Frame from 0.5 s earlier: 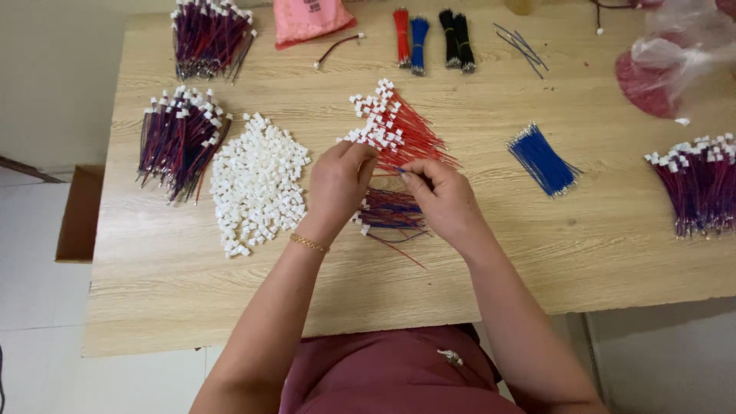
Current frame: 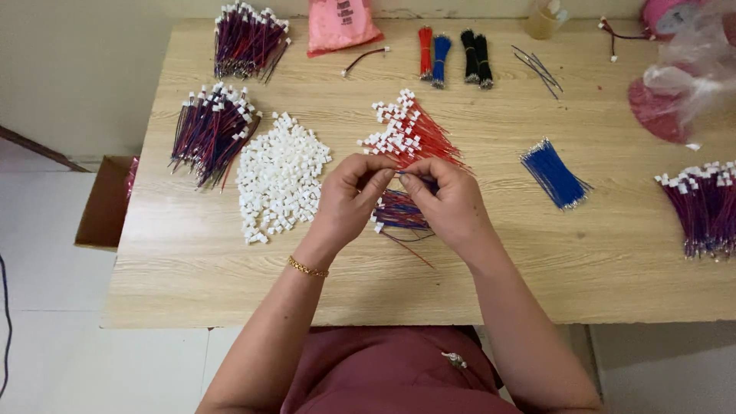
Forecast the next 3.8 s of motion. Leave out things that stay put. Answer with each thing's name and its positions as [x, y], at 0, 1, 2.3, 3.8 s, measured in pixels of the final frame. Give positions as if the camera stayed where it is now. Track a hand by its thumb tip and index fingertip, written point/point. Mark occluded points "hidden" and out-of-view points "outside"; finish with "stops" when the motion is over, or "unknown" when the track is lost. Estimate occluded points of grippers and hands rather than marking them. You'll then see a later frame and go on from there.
left hand: [389, 167]/[394, 160] [385, 190]/[384, 172] [379, 188]/[383, 175] [372, 170]/[375, 166]
right hand: [405, 179]/[404, 172] [401, 183]/[404, 182] [395, 188]/[400, 189] [399, 173]/[398, 171]

